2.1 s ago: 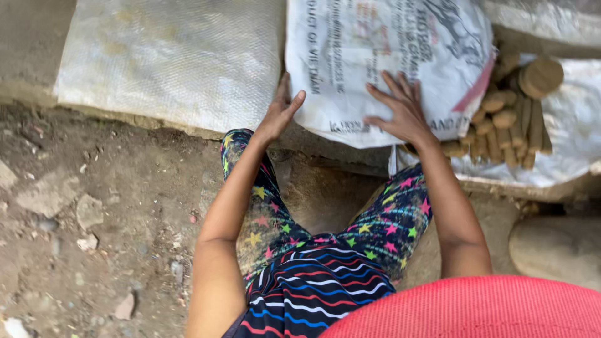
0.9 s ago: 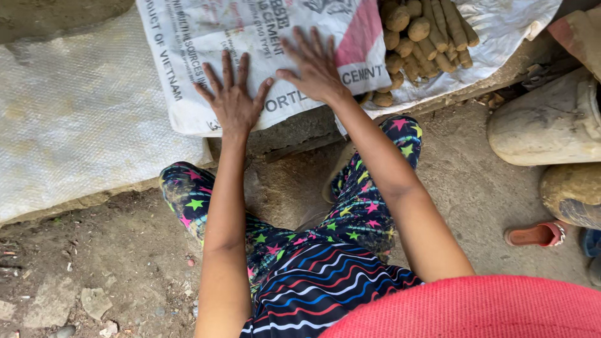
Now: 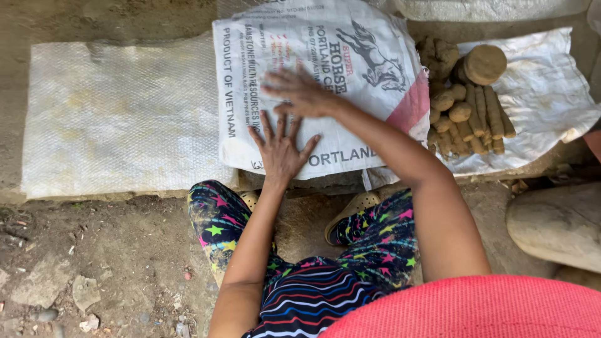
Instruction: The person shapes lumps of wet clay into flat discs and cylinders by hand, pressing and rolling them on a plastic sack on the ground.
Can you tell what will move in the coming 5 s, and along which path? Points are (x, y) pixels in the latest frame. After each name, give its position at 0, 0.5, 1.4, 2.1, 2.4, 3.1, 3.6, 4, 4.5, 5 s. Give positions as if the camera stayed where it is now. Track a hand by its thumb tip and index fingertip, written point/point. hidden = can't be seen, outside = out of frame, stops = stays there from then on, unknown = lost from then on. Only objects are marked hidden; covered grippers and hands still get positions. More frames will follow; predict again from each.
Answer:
brown clay ball: hidden (433, 108) (331, 137) (360, 134) (355, 138) (341, 108) (335, 116) (328, 119) (324, 109) (323, 140)
left hand: (318, 138)/(298, 109) (319, 147)/(301, 121) (317, 113)/(342, 113) (323, 112)/(343, 94) (298, 115)/(334, 87) (304, 85)/(348, 68) (336, 86)/(343, 99) (278, 70)/(305, 52) (324, 87)/(327, 108) (317, 108)/(349, 103)
right hand: (279, 102)/(267, 82) (427, 126)/(434, 96) (331, 146)/(339, 110) (358, 136)/(353, 61) (366, 117)/(346, 34) (336, 108)/(325, 98) (337, 85)/(335, 30) (303, 139)/(307, 130) (306, 102)/(324, 41) (328, 111)/(345, 55)

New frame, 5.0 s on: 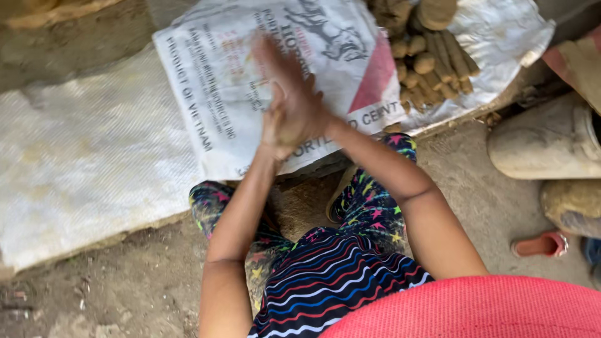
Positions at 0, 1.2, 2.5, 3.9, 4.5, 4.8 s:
brown clay ball: (289, 120) (249, 47) stops
brown clay ball: hidden (422, 53) (303, 136) (296, 114) stops
left hand: (272, 87)/(305, 74) (293, 81)/(277, 66) (257, 101)/(293, 80) (267, 92)/(295, 88) (283, 87)/(299, 100) (283, 86)/(299, 97)
right hand: (282, 88)/(285, 21) (407, 63)/(435, 47) (280, 145)/(265, 63) (295, 138)/(287, 107) (297, 137)/(287, 106) (295, 129)/(293, 112)

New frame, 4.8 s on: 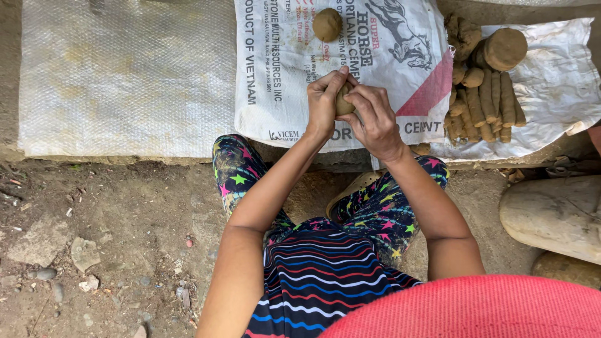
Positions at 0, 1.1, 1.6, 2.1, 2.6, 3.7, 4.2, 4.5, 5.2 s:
brown clay ball: (327, 24) (327, 24) (327, 24) (327, 24) (327, 24) (364, 22) stops
brown clay ball: (344, 99) (342, 100) (356, 100) (349, 104) (330, 110) (325, 7) (342, 47) (338, 58) (302, 37)
left hand: (343, 70)/(353, 86) (342, 67)/(352, 70) (347, 71)/(369, 75) (334, 63)/(366, 65) (337, 83)/(360, 52) (328, 21)/outside (334, 16)/(350, 28) (328, 20)/(348, 40) (281, 7)/(308, 23)
right hand: (340, 115)/(348, 96) (351, 69)/(392, 23) (335, 76)/(365, 5) (344, 75)/(347, 12) (348, 59)/(362, 2) (357, 39)/outside (333, 72)/(340, 31) (334, 79)/(338, 43) (364, 85)/(381, 73)

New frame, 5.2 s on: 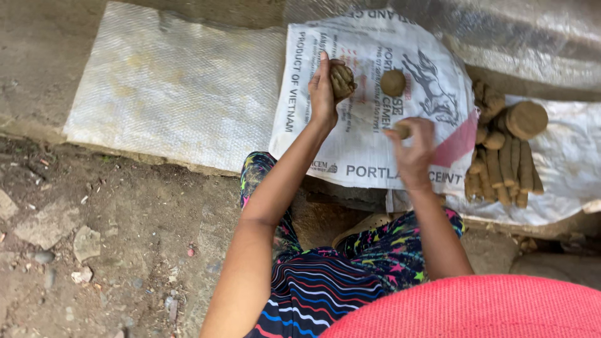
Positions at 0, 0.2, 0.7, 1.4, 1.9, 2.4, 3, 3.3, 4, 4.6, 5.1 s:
brown clay ball: (340, 81) (345, 98) (388, 136) (398, 154) (392, 161) (363, 123) (366, 141) (374, 137) (348, 87) (360, 80) (360, 80)
brown clay ball: hidden hidden hidden hidden hidden hidden hidden hidden hidden (495, 152) (525, 140)
small clay scrap: (402, 131) (424, 119) hidden hidden (431, 115) stops
left hand: (328, 56)/(347, 72) (337, 68)/(351, 86) (403, 117)/(405, 117) (382, 114)/(408, 107) (370, 110)/(402, 111) (345, 93)/(378, 99) (336, 98)/(363, 86) (342, 95)/(374, 87) (348, 142)/(330, 111) (348, 142)/(333, 109) (356, 140)/(343, 106)
right hand: (385, 129)/(402, 121) (431, 106)/(434, 106) (404, 117)/(447, 80) (370, 149)/(400, 86) (373, 189)/(370, 121) (393, 139)/(403, 99) (381, 142)/(395, 86) (384, 139)/(396, 83) (323, 84)/(335, 66) (484, 162)/(504, 139) (508, 145)/(540, 140)

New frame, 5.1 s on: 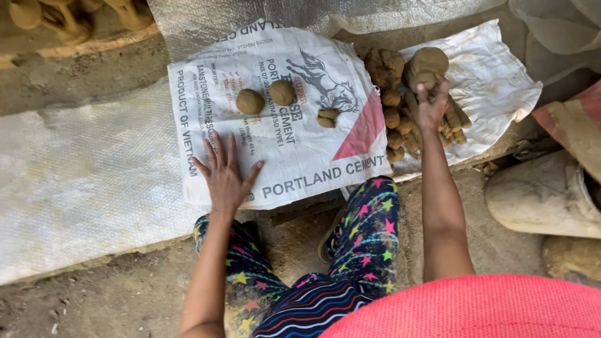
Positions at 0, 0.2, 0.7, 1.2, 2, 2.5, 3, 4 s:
brown clay ball: (424, 83) (349, 100) (246, 136) (248, 133) (238, 140) (268, 159) (281, 166) (284, 171)
small clay scrap: hidden hidden hidden hidden (317, 103) (295, 124) (245, 171) (245, 171)
left hand: (262, 162)/(234, 134) (285, 152)/(274, 120) (254, 125)/(252, 112) (250, 121)/(250, 114) (202, 126)/(240, 117) (258, 128)/(269, 132) (247, 151)/(273, 122) (229, 149)/(272, 132)
right hand: (413, 93)/(437, 76) (356, 113)/(367, 86) (254, 153)/(248, 129) (262, 146)/(258, 131) (330, 95)/(325, 92) (258, 134)/(287, 89) (252, 158)/(257, 87) (269, 151)/(243, 97)

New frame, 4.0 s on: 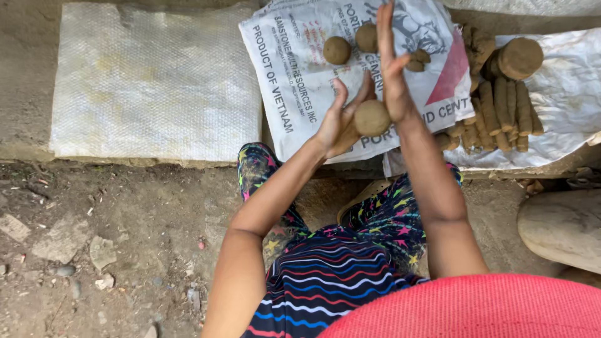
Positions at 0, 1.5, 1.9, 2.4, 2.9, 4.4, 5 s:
brown clay ball: (336, 51) (336, 51) (336, 51) (336, 51) (336, 51) (347, 64) (345, 53)
brown clay ball: (372, 118) (349, 115) (359, 133) (334, 134) hidden (376, 89) (378, 86)
left hand: (326, 84)/(362, 86) (340, 77)/(359, 98) (364, 108)/(377, 89) (329, 109)/(349, 74) (340, 131)/(355, 85) (359, 90)/(347, 54) (347, 67)/(337, 37)
right hand: (385, 82)/(371, 29) (367, 123)/(373, 77) (349, 140)/(358, 68) (344, 127)/(354, 46) (330, 141)/(330, 61) (371, 100)/(381, 74) (371, 96)/(387, 71)

